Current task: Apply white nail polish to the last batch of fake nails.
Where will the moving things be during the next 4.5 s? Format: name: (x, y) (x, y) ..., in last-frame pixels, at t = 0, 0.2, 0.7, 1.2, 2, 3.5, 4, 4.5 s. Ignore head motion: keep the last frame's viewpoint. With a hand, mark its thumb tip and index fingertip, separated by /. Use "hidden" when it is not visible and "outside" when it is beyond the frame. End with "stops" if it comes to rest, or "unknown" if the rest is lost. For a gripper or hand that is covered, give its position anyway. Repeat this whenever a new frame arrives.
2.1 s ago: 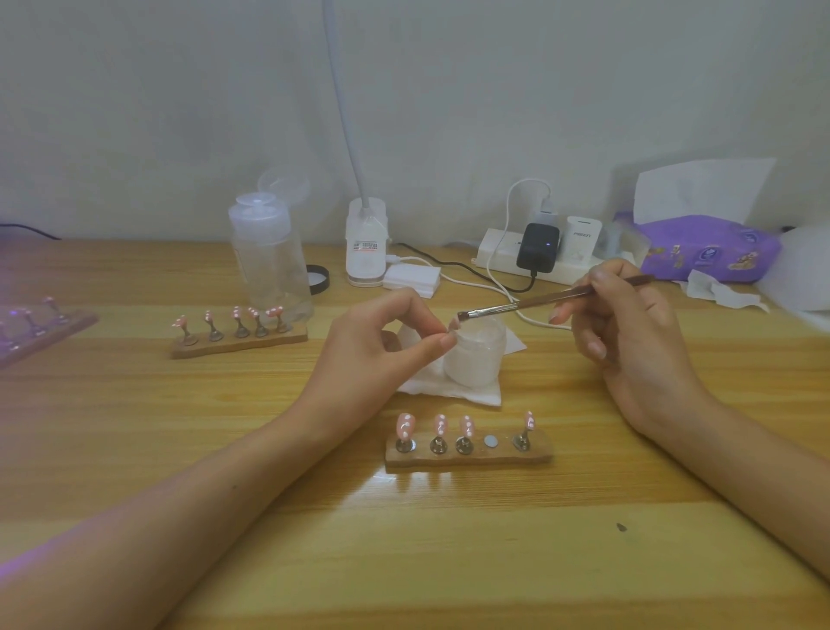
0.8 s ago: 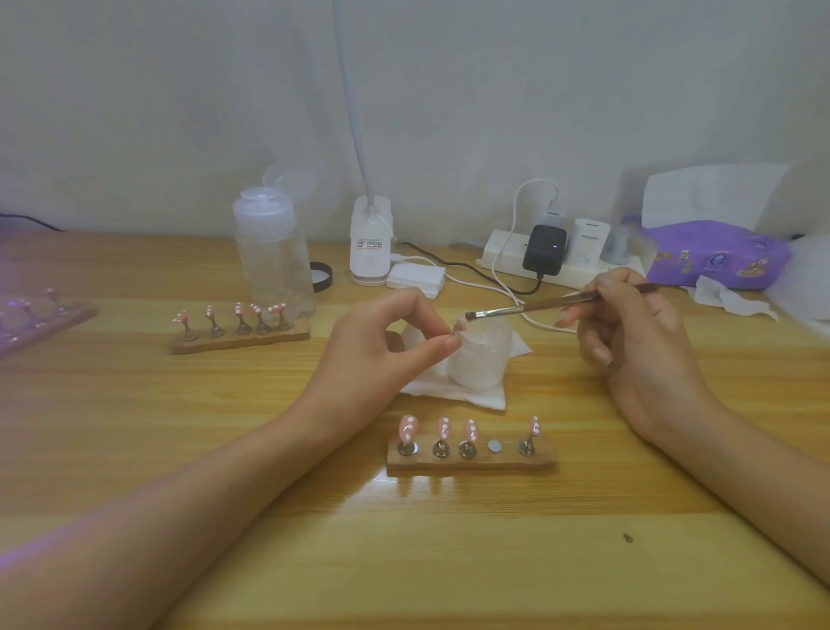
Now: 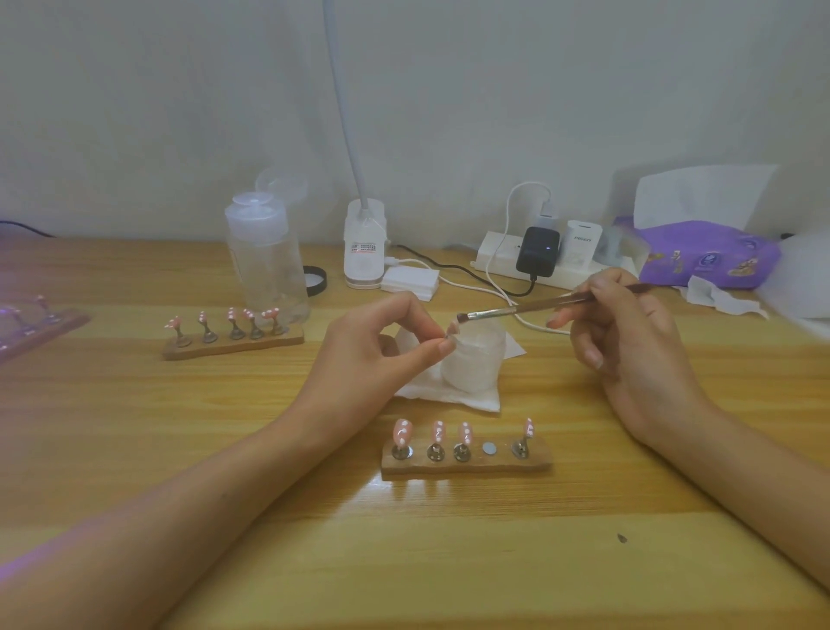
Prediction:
thin brown nail brush: (554, 303) (552, 309) (548, 308) (546, 306) (550, 308) (603, 304) (577, 288) (546, 303)
right hand: (589, 274)/(587, 298) (584, 279)/(582, 302) (577, 278)/(576, 299) (579, 276)/(573, 299) (583, 278)/(578, 298) (632, 282)/(621, 285) (617, 255)/(610, 279) (586, 270)/(577, 293)

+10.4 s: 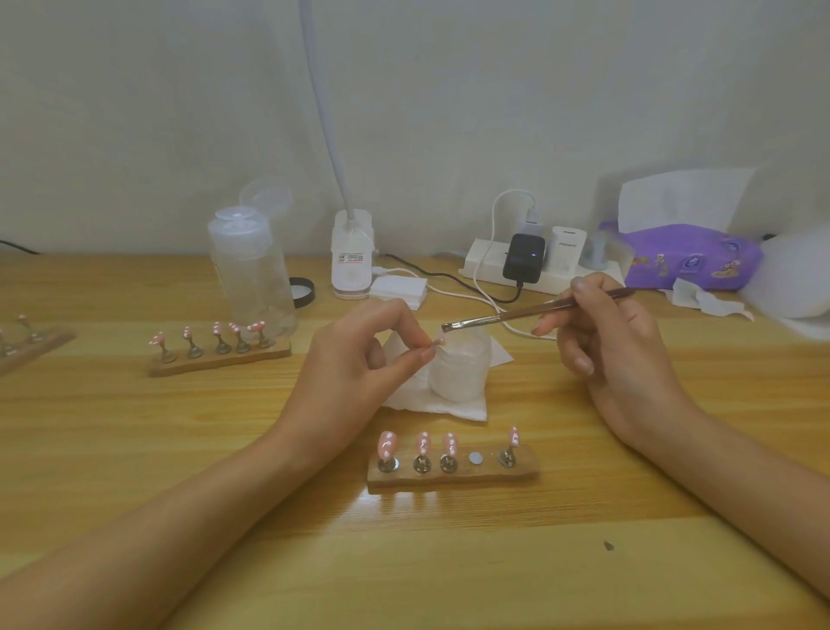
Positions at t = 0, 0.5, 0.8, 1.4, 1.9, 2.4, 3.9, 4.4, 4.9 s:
pink dotted fake nail on metal stand: (438, 343) (440, 342) (439, 343) (437, 341) (438, 344) (436, 344) (424, 292) (509, 464) (496, 450)
left hand: (430, 351)/(422, 354) (432, 350)/(422, 354) (432, 351)/(422, 355) (434, 352)/(424, 357) (433, 352)/(422, 360) (431, 352)/(422, 358) (438, 305)/(432, 302) (514, 463)/(509, 452) (506, 461)/(506, 462)

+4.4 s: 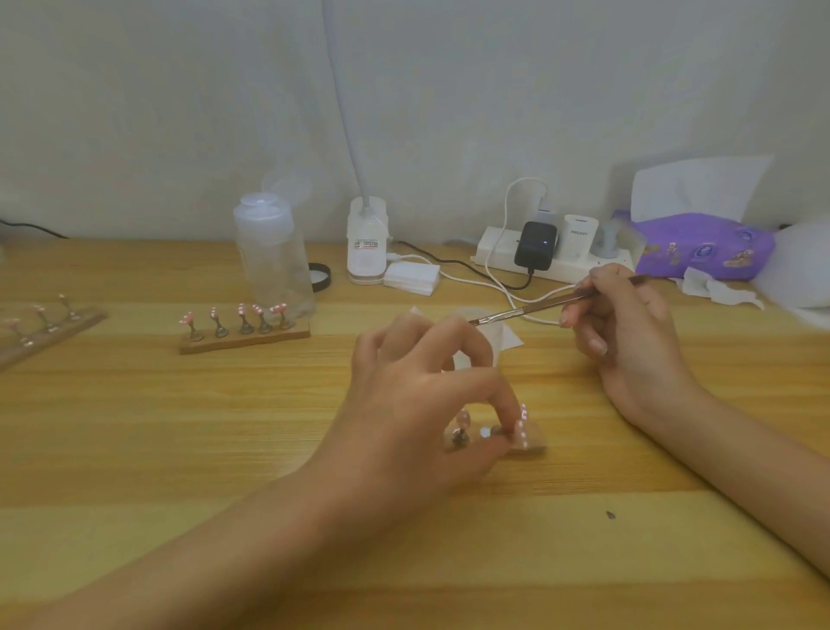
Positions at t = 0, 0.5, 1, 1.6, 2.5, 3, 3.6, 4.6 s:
thin brown nail brush: (556, 301) (555, 303) (554, 304) (554, 303) (569, 294) (540, 284) (560, 295) (548, 297)
pink dotted fake nail on metal stand: (517, 438) (506, 426) (492, 420) (490, 421) (474, 431) (466, 436) stops
pink dotted fake nail on metal stand: (521, 422) (521, 422) (521, 422) (521, 422) (523, 448) (429, 291) (436, 308) (450, 324)
wooden nail holder with fake nails: (466, 442) (466, 442) (466, 442) (463, 438) (449, 446) (441, 450) stops
left hand: (523, 436)/(518, 426) (515, 436)/(515, 435) (509, 432)/(500, 429) (515, 422)/(493, 422) (512, 449)/(513, 449) (435, 280)/(435, 301) (437, 316)/(431, 311) (444, 328)/(439, 331)
right hand: (592, 267)/(586, 290) (589, 270)/(586, 291) (589, 270)/(584, 290) (586, 269)/(581, 290) (605, 258)/(595, 283) (539, 247)/(544, 278) (594, 257)/(587, 279) (594, 260)/(577, 286)

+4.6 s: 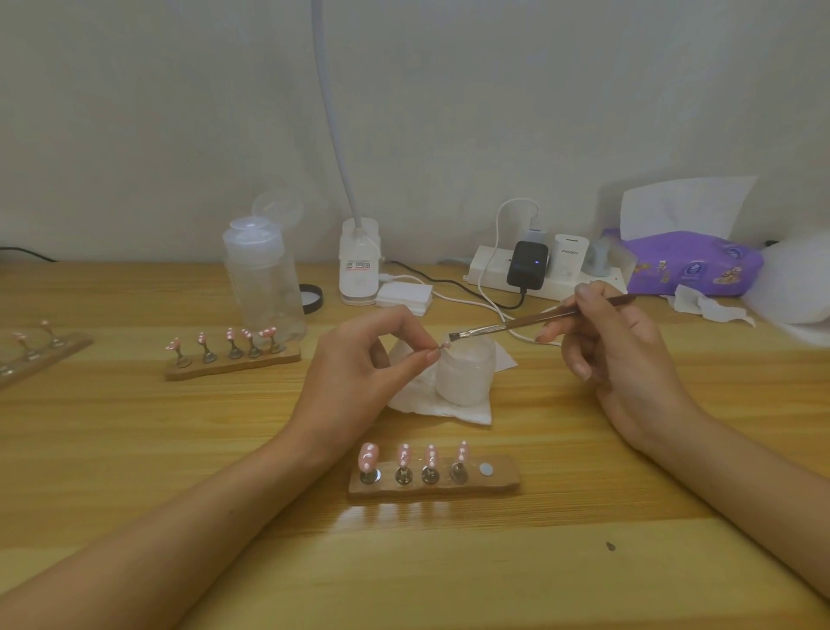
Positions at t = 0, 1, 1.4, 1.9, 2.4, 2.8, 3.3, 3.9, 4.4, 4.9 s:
right hand: (585, 281)/(569, 307) (553, 268)/(552, 300) (547, 268)/(546, 299) (589, 286)/(578, 310) (573, 288)/(561, 311) (577, 285)/(564, 310) (576, 286)/(562, 310) (584, 283)/(565, 308) (582, 286)/(565, 309) (576, 287)/(564, 311)

